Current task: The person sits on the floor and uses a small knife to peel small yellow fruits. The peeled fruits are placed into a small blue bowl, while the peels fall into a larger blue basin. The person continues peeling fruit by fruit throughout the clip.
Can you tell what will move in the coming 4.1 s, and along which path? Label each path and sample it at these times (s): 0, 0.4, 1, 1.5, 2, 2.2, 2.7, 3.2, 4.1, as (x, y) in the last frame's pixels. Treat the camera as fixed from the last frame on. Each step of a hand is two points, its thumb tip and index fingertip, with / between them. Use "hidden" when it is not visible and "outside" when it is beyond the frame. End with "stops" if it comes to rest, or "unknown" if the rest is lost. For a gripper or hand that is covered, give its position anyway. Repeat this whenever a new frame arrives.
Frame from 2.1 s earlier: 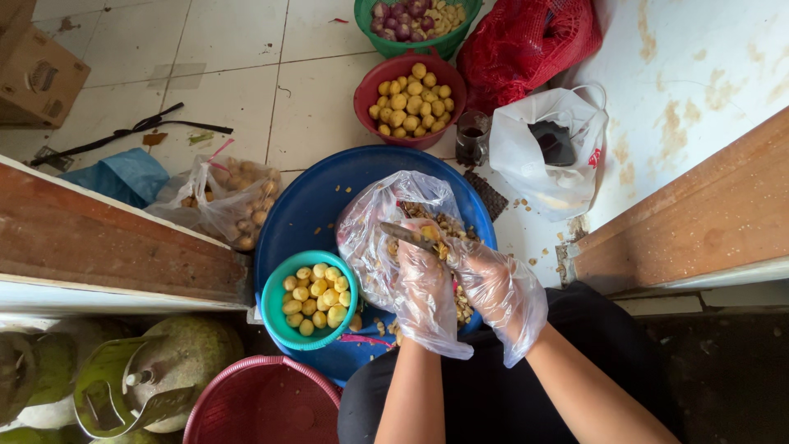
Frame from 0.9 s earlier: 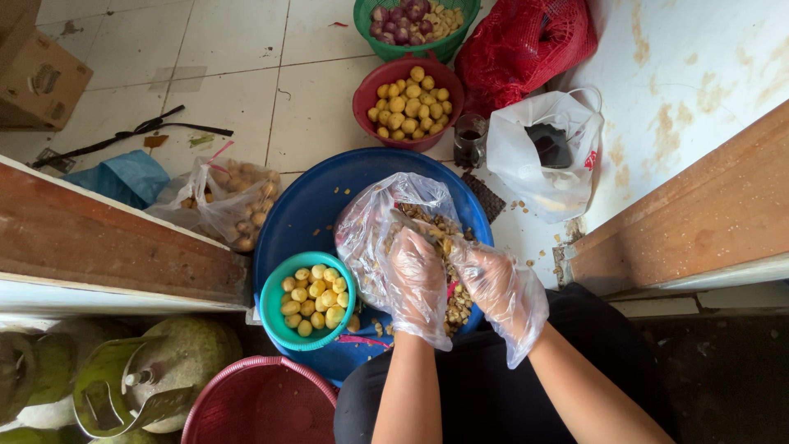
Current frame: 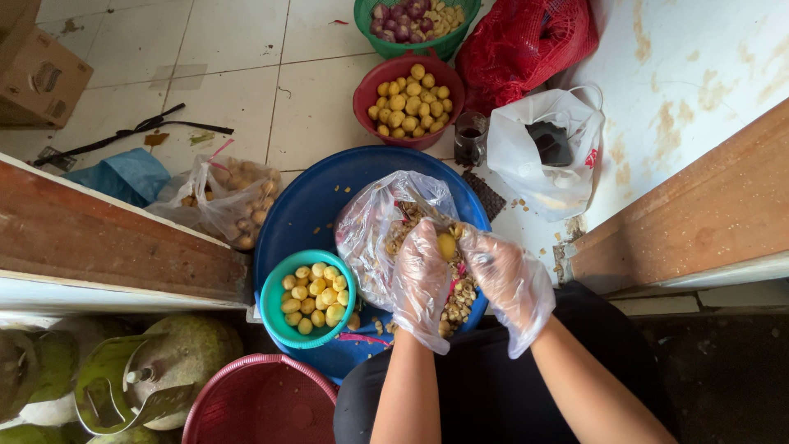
small knife: (436, 218) (422, 222) (403, 237) (405, 261) (422, 254) stops
small peeled yellow fruit: (446, 245) (439, 247) (371, 273) (404, 329) hidden hidden hidden hidden hidden
left hand: (429, 228)/(446, 233) (417, 222)/(440, 235) (370, 268)/(371, 263) (323, 241)/(342, 250) (393, 316)/(389, 304) (376, 320)/(374, 313) (337, 283)/(331, 277) (360, 314)/(358, 304) (357, 316)/(359, 320)
right hand: (465, 249)/(458, 246) (457, 254)/(451, 255) (424, 257)/(428, 271) (422, 272)/(425, 286) (442, 265)/(455, 280) (446, 265)/(458, 281) (446, 265)/(457, 279) (444, 268)/(452, 278) (443, 268)/(450, 274)

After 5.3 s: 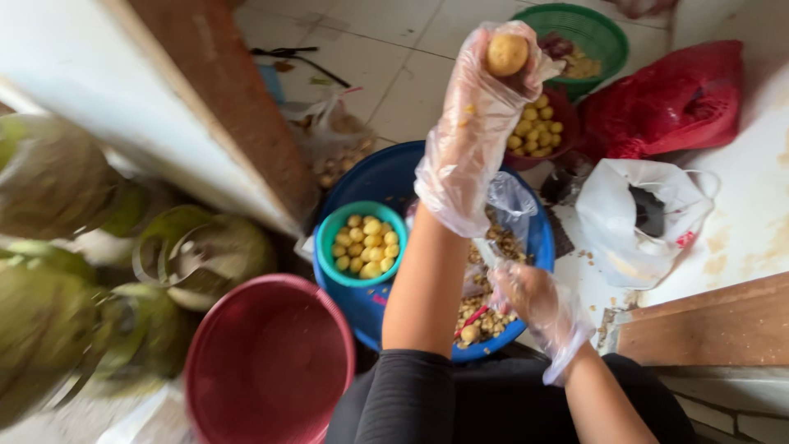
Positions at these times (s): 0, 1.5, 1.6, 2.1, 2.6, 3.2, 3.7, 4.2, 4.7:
small knife: (488, 255) (487, 247) (459, 266) (466, 232) (469, 230) (498, 229) (487, 228) (483, 232) (487, 226)
small brownish-yellow fruit: (507, 54) hidden hidden (478, 242) (478, 232) (491, 240) (493, 242) (499, 239) (494, 244)
left hand: (476, 29)/(521, 42) (445, 228)/(469, 227) (447, 230)/(473, 230) (458, 228)/(487, 238) (465, 227)/(480, 230) (476, 219)/(498, 225) (475, 220)/(505, 230) (501, 242)/(503, 235) (465, 226)/(495, 235)
right hand: (494, 272)/(489, 279) (517, 290)/(474, 289) (500, 301)/(457, 300) (503, 273)/(494, 251) (504, 268)/(496, 243) (510, 268)/(505, 251) (515, 269)/(514, 245) stops

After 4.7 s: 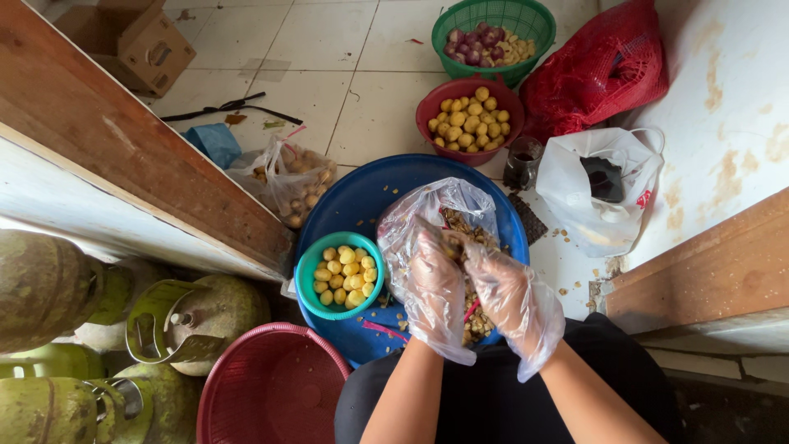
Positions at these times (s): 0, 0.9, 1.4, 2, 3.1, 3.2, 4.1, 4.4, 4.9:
small knife: (436, 233) (440, 234) (463, 230) (439, 234) (441, 231) (445, 226) (457, 233) (431, 240) (424, 247)
left hand: (420, 237)/(453, 237) (426, 233)/(450, 229) (438, 232)/(461, 237) (445, 242)/(441, 221) (440, 234)/(450, 248) (446, 231)/(458, 251) (439, 229)/(457, 240) (425, 235)/(451, 242) (422, 234)/(445, 236)

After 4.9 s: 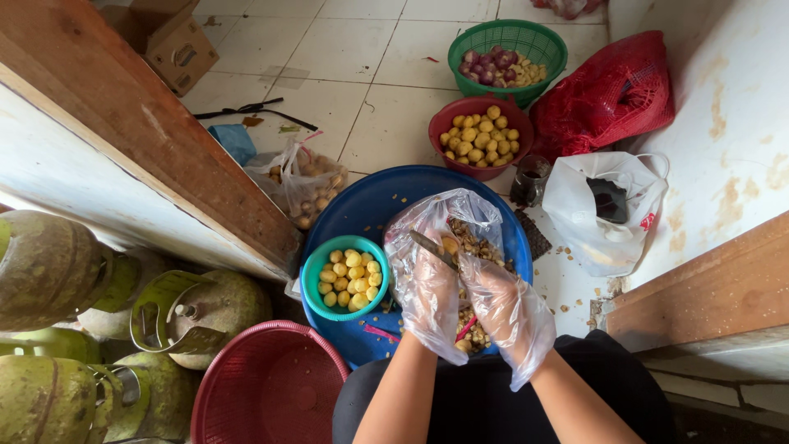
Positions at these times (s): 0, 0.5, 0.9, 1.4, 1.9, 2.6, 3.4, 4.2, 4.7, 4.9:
small knife: (433, 248) (442, 237) (445, 241) (460, 237) (437, 244) (467, 231) (433, 245) (444, 239) (457, 238) (443, 243)
small brownish-yellow fruit: (449, 245) (453, 248) (456, 248) (457, 251) (451, 243) (469, 254) (450, 246) (455, 255) (453, 251) (456, 246)
left hand: (431, 236)/(453, 240) (436, 240)/(457, 248) (435, 238)/(459, 238) (447, 237)/(460, 231) (438, 248)/(454, 239) (453, 237)/(470, 250) (430, 233)/(452, 239) (434, 238)/(452, 239) (434, 229)/(461, 240) (438, 246)/(455, 239)
right hand: (468, 277)/(460, 259) (470, 270)/(460, 258) (471, 277)/(464, 260) (476, 271)/(468, 256) (465, 278)/(459, 260) (481, 264)/(471, 245) (468, 275)/(462, 258) stops

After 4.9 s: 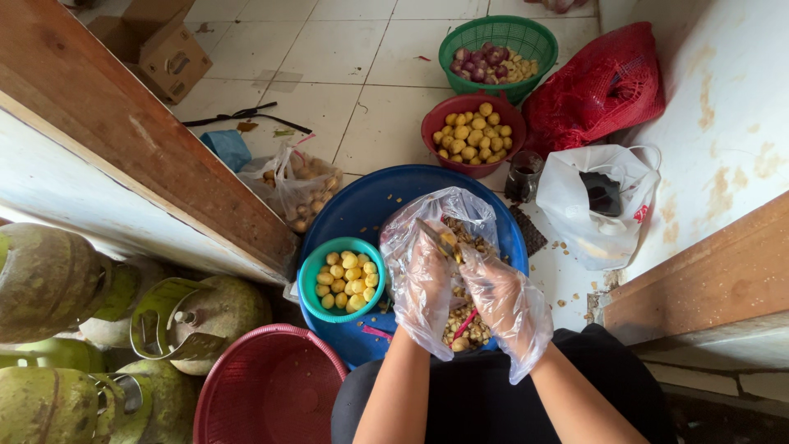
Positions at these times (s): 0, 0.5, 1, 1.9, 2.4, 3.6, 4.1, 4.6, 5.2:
small knife: (436, 239) (424, 245) (435, 236) (452, 229) (438, 238) (432, 240) (435, 235) (455, 229) (436, 237)
small brownish-yellow fruit: (449, 242) (444, 241) (450, 247) (461, 255) (450, 247) (450, 241) (450, 240) (458, 247) (450, 242)
left hand: (431, 243)/(449, 235) (430, 249)/(442, 226) (447, 242)/(458, 246) (448, 239)/(462, 253) (439, 236)/(451, 244) (435, 232)/(457, 240) (441, 241)/(457, 238) (447, 234)/(464, 238) (441, 243)/(447, 234)

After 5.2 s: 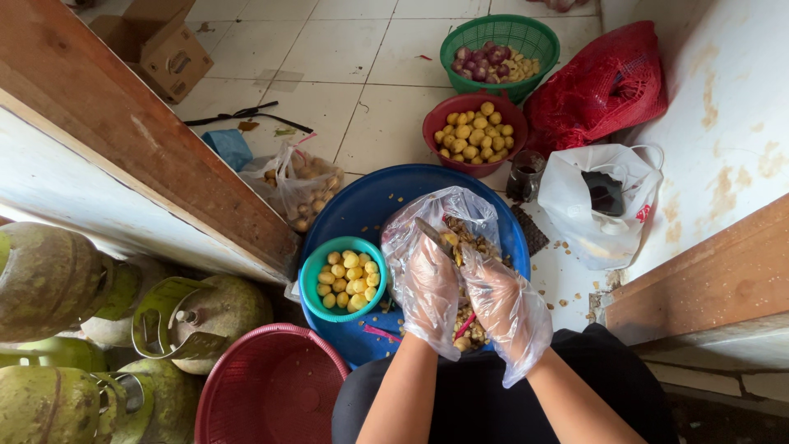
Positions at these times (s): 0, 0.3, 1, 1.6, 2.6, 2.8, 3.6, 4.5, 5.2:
small knife: (435, 237) (439, 233) (444, 231) (459, 231) (434, 237) (435, 236) (435, 236) (442, 233) (476, 237)
small brownish-yellow fruit: (449, 242) (449, 244) (443, 246) (451, 244) (449, 235) (450, 234) (449, 236) (454, 243) (471, 248)
left hand: (440, 242)/(446, 234) (434, 237)/(445, 242) (431, 238)/(447, 238) (433, 232)/(454, 234) (441, 247)/(446, 230) (444, 253)/(438, 228) (439, 243)/(441, 227) (446, 239)/(454, 230) (463, 231)/(474, 243)
right hand: (464, 270)/(460, 252) (465, 269)/(459, 256) (467, 273)/(461, 263) (472, 260)/(466, 279) (465, 273)/(459, 256) (465, 268)/(457, 249) (467, 265)/(460, 253) (472, 269)/(468, 255) (486, 256)/(478, 249)

